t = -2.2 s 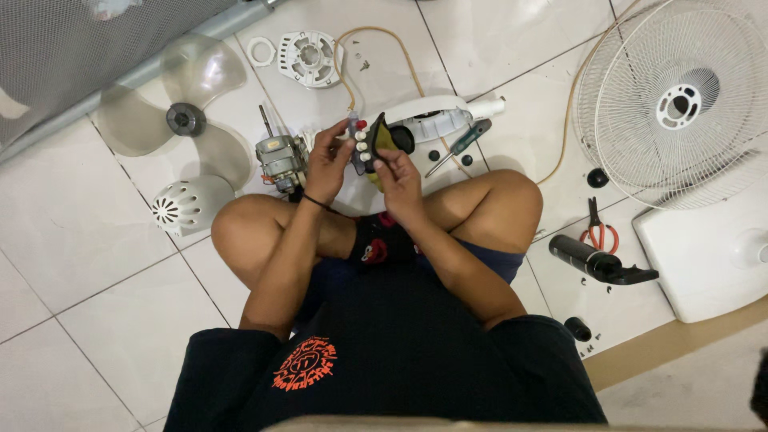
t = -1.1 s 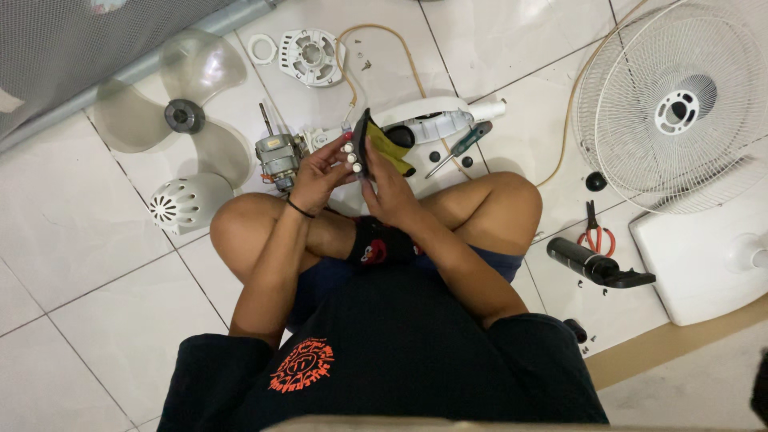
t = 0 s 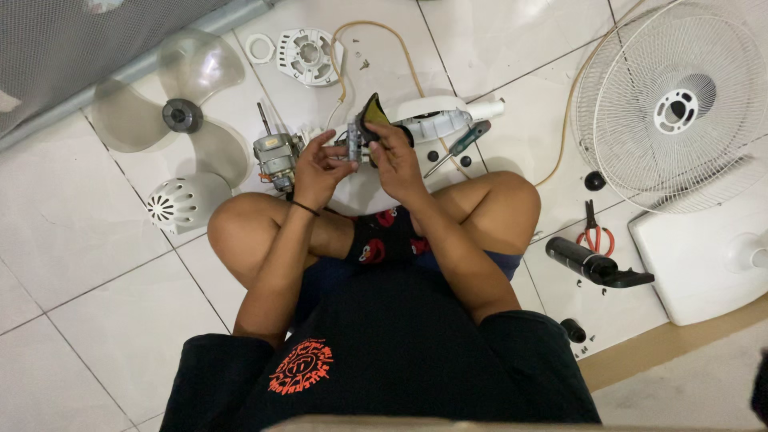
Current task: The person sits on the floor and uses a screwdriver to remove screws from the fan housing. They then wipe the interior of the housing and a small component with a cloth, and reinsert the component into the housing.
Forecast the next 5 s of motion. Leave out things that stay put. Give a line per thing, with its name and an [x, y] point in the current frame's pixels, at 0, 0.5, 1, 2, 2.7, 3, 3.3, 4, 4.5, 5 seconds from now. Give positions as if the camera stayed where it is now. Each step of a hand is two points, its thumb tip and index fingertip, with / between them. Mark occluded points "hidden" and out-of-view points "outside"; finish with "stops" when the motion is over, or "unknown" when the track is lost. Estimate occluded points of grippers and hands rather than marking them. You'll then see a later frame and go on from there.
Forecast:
push-button switch block: [355, 143] [349, 145] [350, 149] [433, 146] [450, 145] [439, 155] [429, 169] [365, 164] stops
yellow and grey cloth: [373, 121] [375, 149] [536, 192] [546, 167] stops
white fan housing with motor: [422, 120] [422, 120] [422, 120] [422, 120] [422, 120] [422, 120] [422, 120] [426, 136] [409, 103] [396, 99]
beige power cord: [386, 28] [386, 28] [386, 28] [386, 28] [371, 30] [385, 19] [383, 29] [384, 22] [354, 25] [341, 38]
left hand: [353, 167]/[334, 134] [349, 170]/[342, 141] [350, 168]/[337, 148] [392, 177]/[377, 159] [379, 150]/[379, 147] [376, 146]/[384, 135] [374, 163]/[377, 155] [359, 136]/[366, 113] [327, 122]/[338, 92] [330, 115]/[333, 93]
right hand: [373, 144]/[368, 124] [372, 179]/[361, 167] [628, 212]/[631, 194] [417, 163]/[433, 138] [435, 157]/[443, 132] [422, 169]/[428, 144] [413, 183]/[418, 162] [447, 166]/[448, 160] [454, 177]/[460, 171] [451, 158]/[459, 149]

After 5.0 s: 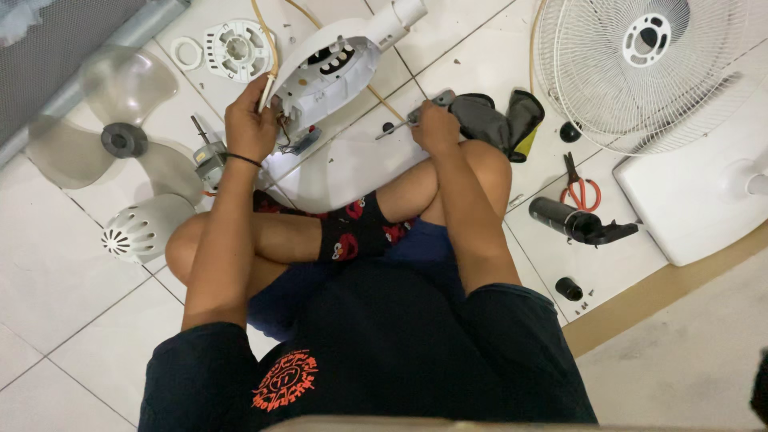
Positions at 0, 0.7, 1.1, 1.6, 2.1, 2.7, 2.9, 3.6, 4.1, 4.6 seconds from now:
white fan housing with motor: [326, 72] [330, 72] [331, 69] [338, 73] [365, 88] [368, 101] [357, 99] stops
beige power cord: [260, 14] [262, 17] [263, 14] [270, 15] [354, 34] outside outside [404, 11] stops
teal-handled screwdriver: [420, 114] [441, 90] [353, 177] [369, 181] stops
left hand: [271, 102]/[270, 77] [273, 102]/[269, 76] [275, 100]/[272, 73] [276, 107]/[277, 74] [306, 109]/[311, 78] [316, 117]/[316, 86] [289, 140]/[287, 121] [308, 157]/[300, 151] [299, 168]/[293, 163] [295, 140]/[308, 141]
right hand: [415, 127]/[422, 117] [434, 94]/[433, 87] [341, 183]/[346, 177] [433, 145]/[434, 138] [484, 57]/[489, 56] [531, 37]/[537, 19] [524, 49]/[527, 28] [362, 148]/[361, 144] [322, 161]/[326, 159] [302, 139]/[303, 133]

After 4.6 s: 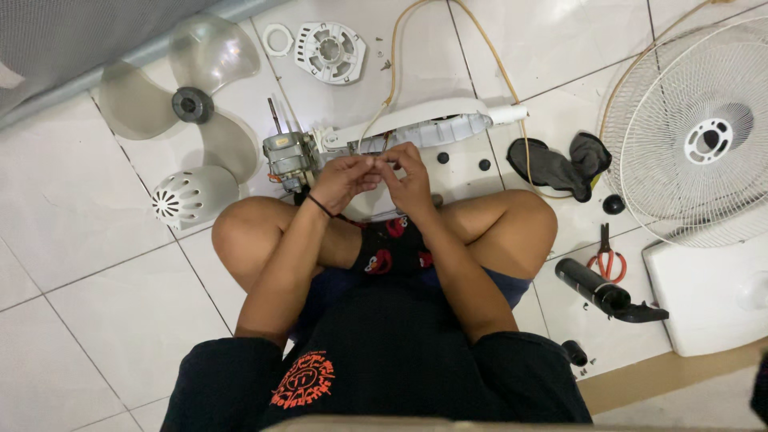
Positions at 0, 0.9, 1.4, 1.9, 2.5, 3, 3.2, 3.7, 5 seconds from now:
yellow and grey cloth: [559, 164] [559, 164] [559, 164] [559, 164] [559, 164] [559, 164] [559, 164] [557, 138] [593, 203]
white fan housing with motor: [418, 126] [418, 126] [418, 126] [434, 136] [460, 134] stops
beige power cord: [478, 30] [478, 30] [478, 67] [551, 89] [573, 103] [540, 64] [553, 60] [550, 62] [498, 93]
left hand: [368, 159]/[378, 163] [297, 96]/[287, 100] [419, 143]/[414, 126] [423, 149]/[420, 126] [385, 159]/[378, 147] [362, 157]/[348, 145] [361, 151]/[350, 142] [381, 157]/[377, 152] [439, 174]/[441, 163]
right hand: [379, 161]/[381, 157] [575, 244]/[585, 222] [576, 208]/[582, 208] [748, 165]/[756, 164] outside unknown

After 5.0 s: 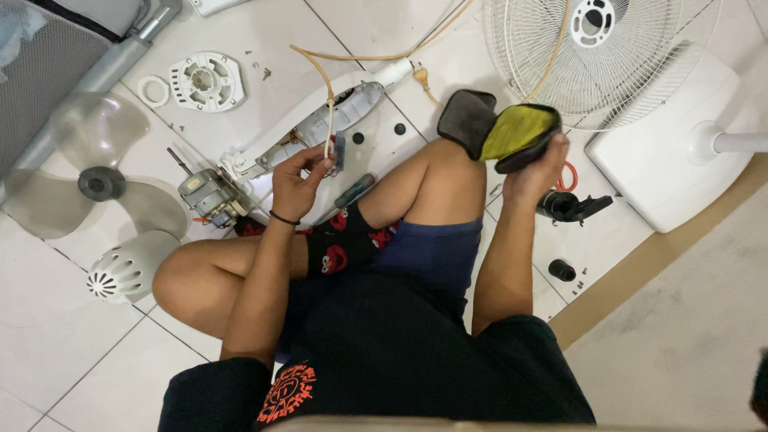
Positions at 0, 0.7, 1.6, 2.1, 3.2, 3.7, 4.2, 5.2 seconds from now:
yellow and grey cloth: [502, 130] [459, 135] [375, 169] [358, 180] [334, 191] [327, 208] [381, 177] [501, 139]
beige power cord: [384, 58] [384, 58] [353, 87] [355, 69] [334, 71] [323, 55] [316, 81] [320, 69]
left hand: [330, 162]/[329, 152] [333, 163]/[332, 154] [355, 188]/[359, 177] [333, 172]/[334, 158] [310, 136]/[311, 138] [237, 88]/[245, 89] [249, 112]/[259, 114] [341, 155]/[335, 138]
right hand: [563, 138]/[552, 127] [476, 161]/[487, 156] [393, 162]/[376, 154] [360, 160]/[352, 157] [330, 177]/[327, 178] [323, 203]/[325, 199] [433, 157]/[426, 149] [356, 122]/[355, 120]

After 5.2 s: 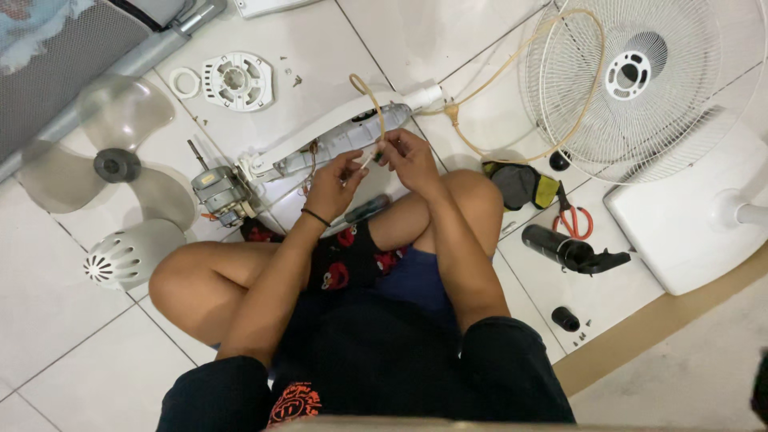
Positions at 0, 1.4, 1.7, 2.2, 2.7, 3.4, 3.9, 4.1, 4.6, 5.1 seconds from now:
push-button switch block: [355, 187] [355, 187] [355, 187] [286, 105] [274, 111] [267, 115] [269, 121] [273, 119] [293, 113] [298, 117]
white fan housing with motor: [342, 133] [342, 133] [342, 133] [342, 133] [330, 122] [324, 133] [322, 137] [328, 134] [329, 131] [323, 136]
beige power cord: [366, 92] [386, 44] [358, 44] stops
left hand: [364, 173]/[360, 156] [339, 165]/[333, 164] [340, 162]/[339, 160] [323, 155]/[321, 150] [267, 148]/[277, 142] [263, 144]/[258, 145] [264, 150]/[270, 156] [267, 150]/[272, 154] [257, 148]/[265, 150] [323, 167]/[324, 163]
right hand: [383, 144]/[381, 141] [427, 93]/[439, 72] [415, 135]/[412, 126] [384, 132]/[383, 121] [384, 125]/[384, 114] [382, 122]/[381, 111] [378, 122]/[377, 114] stops

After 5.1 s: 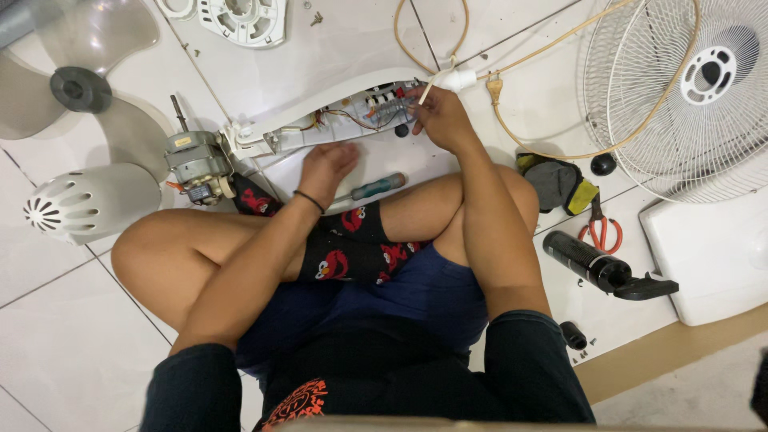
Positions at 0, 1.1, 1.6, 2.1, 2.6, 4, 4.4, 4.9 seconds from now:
push-button switch block: [390, 107] [388, 105] [391, 101] [390, 103] [391, 103] [384, 110] [381, 136] [381, 136]
white fan housing with motor: [342, 112] [347, 113] [345, 110] [344, 108] [344, 110] [359, 117] [371, 126] [358, 140]
left hand: [338, 147]/[338, 142] [361, 126]/[363, 119] [364, 122]/[355, 129] [355, 124]/[354, 124] [353, 122]/[354, 121] [322, 162]/[322, 97] [321, 173]/[328, 107] [321, 166]/[298, 110]
right hand: [411, 108]/[407, 98] [414, 101]/[412, 102] [411, 104]/[414, 95] [410, 109]/[412, 98] [399, 116]/[403, 101] [403, 107]/[407, 104] [426, 143]/[436, 106] [405, 153]/[410, 107]

